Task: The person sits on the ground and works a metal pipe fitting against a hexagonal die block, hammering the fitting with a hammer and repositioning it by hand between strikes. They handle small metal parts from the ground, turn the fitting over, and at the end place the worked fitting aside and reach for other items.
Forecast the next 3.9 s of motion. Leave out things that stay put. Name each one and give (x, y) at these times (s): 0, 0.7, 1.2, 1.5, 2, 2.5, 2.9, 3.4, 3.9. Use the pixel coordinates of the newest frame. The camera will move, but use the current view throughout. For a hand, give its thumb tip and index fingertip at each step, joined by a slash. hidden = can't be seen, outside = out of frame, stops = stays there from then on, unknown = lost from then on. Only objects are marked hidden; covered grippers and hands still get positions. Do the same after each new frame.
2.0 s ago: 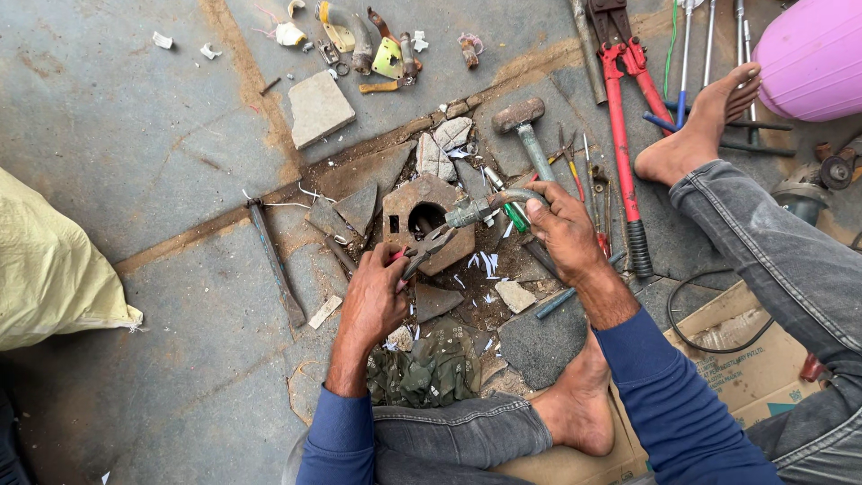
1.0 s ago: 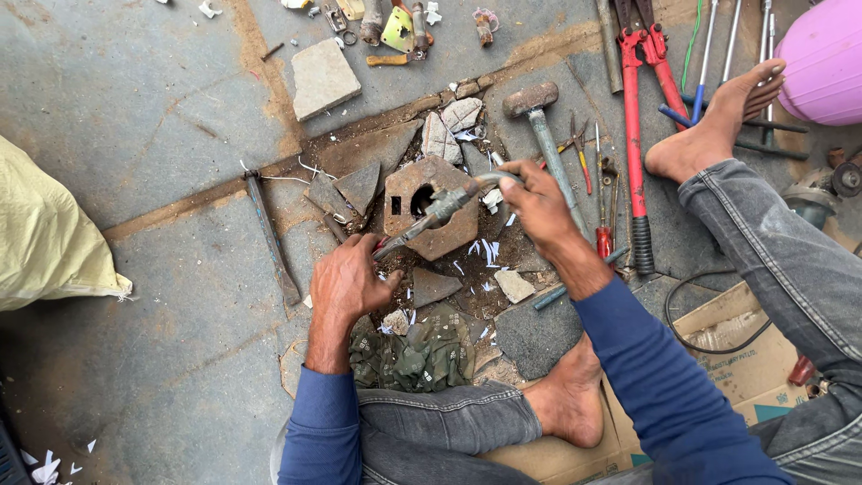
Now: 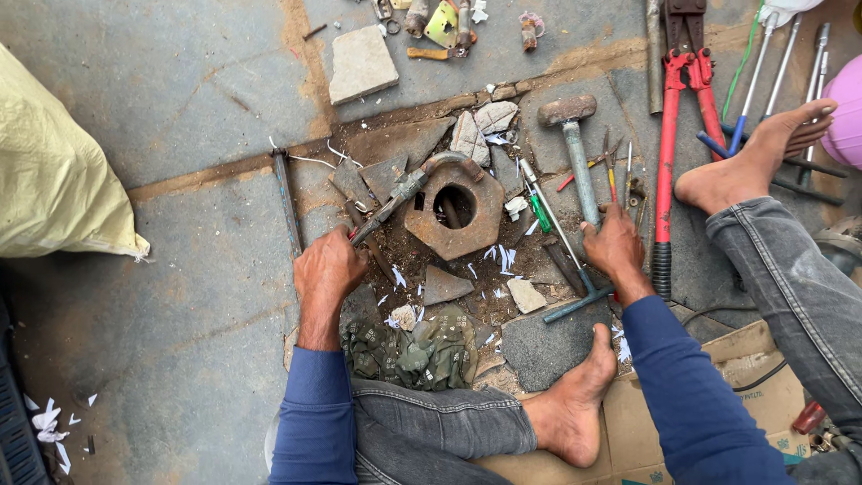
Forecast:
curved metal pipe fitting: (431, 164) (430, 168) (427, 178) (420, 183) (428, 182) (423, 188) (434, 183) (457, 200) (429, 193)
red-handled pliers: (377, 218) (375, 221) (374, 225) (378, 227) (382, 229) (378, 233) (384, 230) (404, 238) (398, 235)
hammer with grey metal handle: (580, 168) (582, 164) (539, 201) (484, 227) (491, 229) (459, 244) (821, 161) (542, 213) (475, 239)
left hand: (359, 253)/(348, 240) (360, 246)/(347, 242) (347, 250)/(347, 241) (362, 258)/(351, 254) (348, 255)/(349, 255) (348, 253)/(351, 251) (356, 252)/(359, 251) (378, 258)/(382, 263) (377, 264)/(378, 266)
right hand: (585, 226)/(607, 206) (570, 188)/(575, 182) (530, 242)/(548, 212) (488, 252)/(494, 196) (518, 245)/(517, 189) (477, 244)/(476, 213) (824, 172)/(800, 108) (554, 233)/(548, 245) (489, 251)/(507, 261)

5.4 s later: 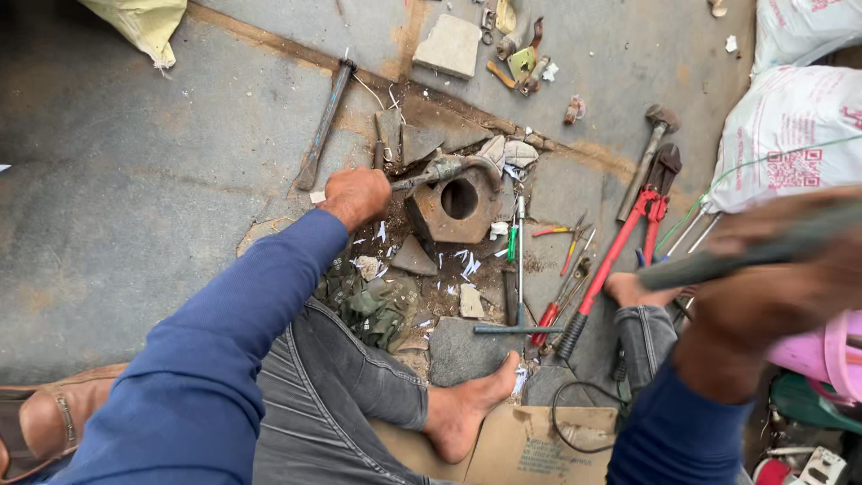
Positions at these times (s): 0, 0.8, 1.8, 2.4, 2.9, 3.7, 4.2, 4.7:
curved metal pipe fitting: (462, 163) (464, 164) (458, 163) (452, 165) (434, 168) (448, 165) stops
red-handled pliers: (408, 182) (406, 182) (400, 182) (397, 180) (397, 181) (393, 195) (393, 189) (398, 186)
hammer with grey metal handle: (795, 240) (759, 218) (657, 229) (515, 229) (476, 219) (488, 251) (493, 225) (608, 251)
left hand: (378, 203)/(374, 195) (378, 190)/(373, 190) (373, 187)/(370, 186) (364, 190)/(360, 184) (372, 177)/(372, 180) (366, 210)/(360, 205) (366, 209)/(358, 194) (369, 214)/(360, 196)
right hand: (792, 239)/(731, 233) (695, 216)/(670, 199) (649, 258)/(622, 255) (515, 260)/(500, 265) (493, 239)/(486, 242) (485, 280)/(474, 291) (479, 233)/(480, 242) (656, 245)/(638, 238)

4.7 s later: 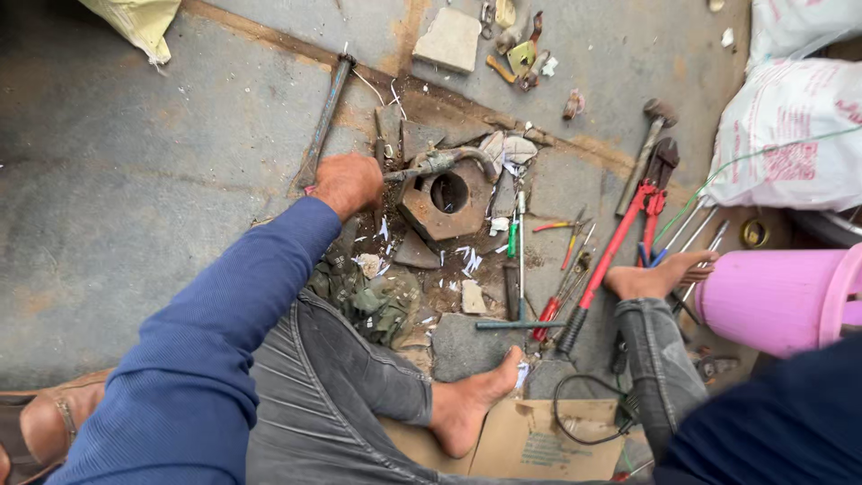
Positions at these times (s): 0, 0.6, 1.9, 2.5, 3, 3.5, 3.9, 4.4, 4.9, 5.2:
curved metal pipe fitting: (455, 155) (454, 157) (429, 87) (442, 99) (449, 105) (455, 93) (476, 164) (488, 173) (488, 157) (481, 164)
red-handled pliers: (400, 175) (398, 174) (378, 148) (397, 171) (412, 171) (408, 160) (410, 177) (419, 180) (416, 186) (414, 189)
hammer with grey metal handle: (605, 236) (850, 287) (415, 323) stops
left hand: (372, 203)/(363, 185) (371, 182)/(368, 180) (364, 179)/(355, 177) (395, 196)/(386, 202) (411, 196)/(404, 197) (403, 182)/(395, 184) (390, 192)/(386, 169) (390, 189)/(390, 170) (400, 208)/(391, 181) (395, 198)/(386, 193)
right hand: (651, 229)/(633, 223) (715, 233)/(679, 227) (412, 354)/(416, 363) (454, 182)/(459, 133) (468, 186)/(474, 146) (485, 209)/(504, 195) (472, 260)/(482, 258) (491, 176)/(476, 180) (488, 159)/(475, 156) (478, 167)/(467, 163)

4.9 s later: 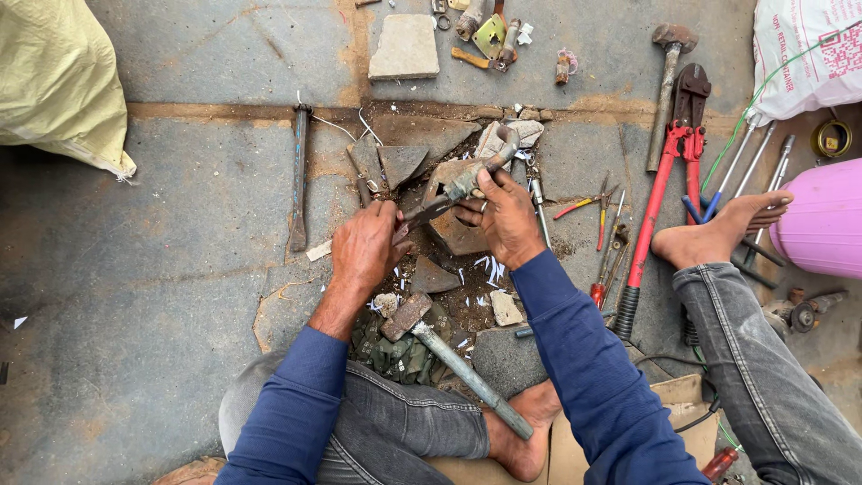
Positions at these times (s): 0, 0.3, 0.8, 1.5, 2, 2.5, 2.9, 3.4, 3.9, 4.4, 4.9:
curved metal pipe fitting: (485, 167) (481, 176) (495, 183) (470, 174) (494, 202) (496, 205) (497, 203) (507, 205) (514, 198) (512, 198) (498, 204)
red-handled pliers: (418, 218) (417, 220) (429, 234) (418, 232) (450, 249) (454, 254) (452, 250) (451, 242) (456, 235) (456, 231) (454, 222)
hammer with grey metal handle: (451, 360) (451, 360) (451, 360) (451, 360) (451, 360) (451, 360) (451, 360) (451, 360) (465, 370) (544, 361) (554, 262)
left hand: (407, 246)/(389, 222) (399, 236)/(388, 233) (402, 251)/(405, 242) (405, 276)/(387, 260) (442, 292)/(429, 280) (457, 293)/(426, 266) (434, 305)/(413, 256) (421, 280)/(414, 244) (413, 259)/(411, 245) (421, 272)/(418, 241) (416, 234)/(413, 217)
right hand: (484, 172)/(470, 171) (476, 184)/(464, 180) (491, 196)/(479, 181) (486, 177)/(486, 183) (505, 252)/(503, 250) (430, 320)/(429, 301) (435, 306)/(432, 288) (479, 343)/(486, 334) (453, 376)/(453, 380) (517, 378)/(517, 366) (534, 269)/(551, 260)

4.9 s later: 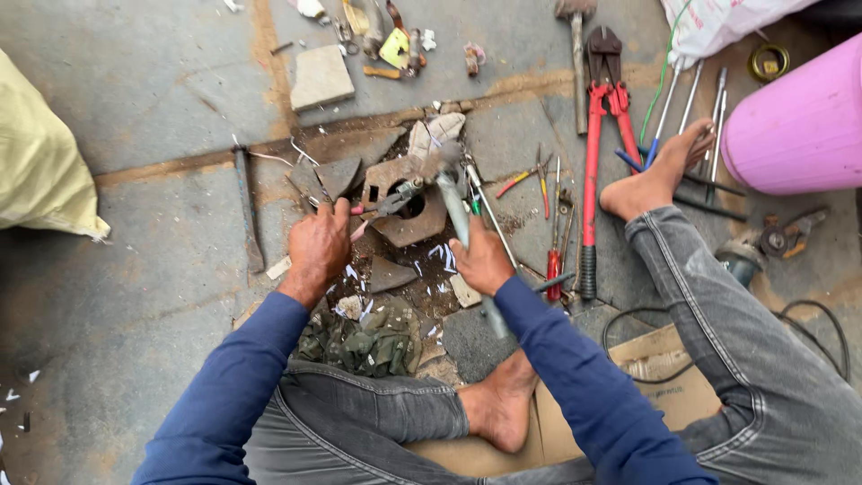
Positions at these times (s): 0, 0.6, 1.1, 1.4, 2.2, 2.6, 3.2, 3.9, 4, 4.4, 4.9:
curved metal pipe fitting: (414, 186) (422, 182) (427, 178) (421, 182) (426, 181) (425, 180) (427, 180) (441, 178) (429, 182) (439, 178) (445, 178)
red-handled pliers: (377, 210) (376, 207) (378, 208) (381, 207) (380, 210) (381, 203) (384, 203) (397, 197) stops
hammer with grey metal handle: (459, 222) (510, 152) (505, 186) (473, 215) (537, 151) (573, 148) (631, 141) (513, 192) (470, 232) (801, 61) (577, 137)
left hand: (344, 227)/(338, 213) (352, 230)/(335, 213) (337, 228)/(335, 218) (343, 223)/(340, 209) (342, 230)/(339, 214) (369, 222)/(343, 210) (348, 214)/(342, 207) (368, 214)/(358, 205) (372, 205)/(360, 203) (370, 216)/(356, 204) (371, 210)/(366, 198)
right hand: (453, 235)/(470, 225) (490, 191)/(501, 177) (497, 208)/(498, 200) (470, 223)/(475, 232) (543, 206)/(541, 212) (501, 169)/(512, 164) (569, 137)/(558, 147) (506, 208)/(501, 227) (478, 227)/(481, 247) (719, 130)/(679, 138) (592, 181)/(579, 187)

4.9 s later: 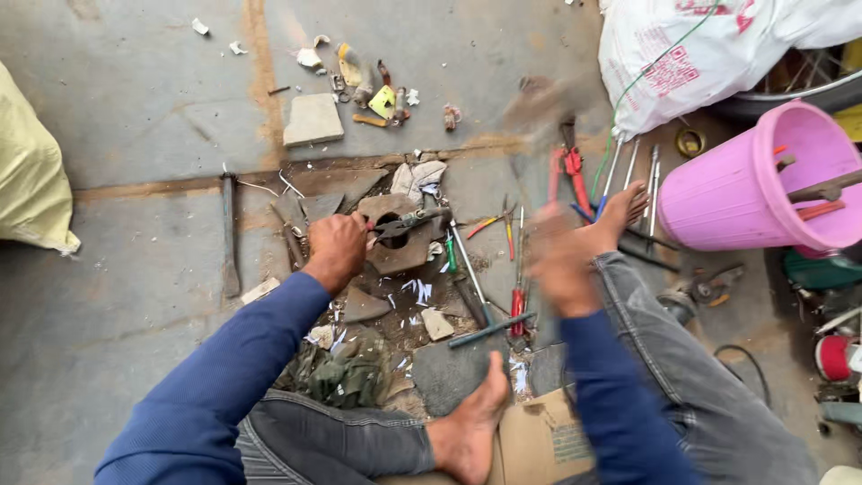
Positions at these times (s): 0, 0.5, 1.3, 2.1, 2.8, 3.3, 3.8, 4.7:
curved metal pipe fitting: (424, 217) (412, 220) (418, 224) (413, 223) (412, 222) (413, 223) (409, 209) (390, 207)
red-handled pliers: (382, 230) (375, 233) (376, 237) (373, 238) (374, 239) (375, 236) (374, 265) (348, 261)
hammer with grey metal handle: (541, 189) (457, 278) (514, 246) (651, 188) (630, 181) (467, 273) (448, 324) (447, 320)
left hand: (354, 241)/(350, 230) (369, 234)/(348, 228) (361, 255)/(340, 237) (356, 259)/(338, 240) (346, 250)/(338, 237) (359, 238)/(346, 237) (360, 305)/(363, 291) (336, 291)/(323, 284)
right hand: (553, 227)/(542, 232) (453, 272)/(453, 297) (518, 248)/(507, 268) (630, 191)/(605, 195) (608, 230)/(586, 230) (465, 280)/(461, 300) (448, 322)/(445, 344) (436, 324)/(438, 334)

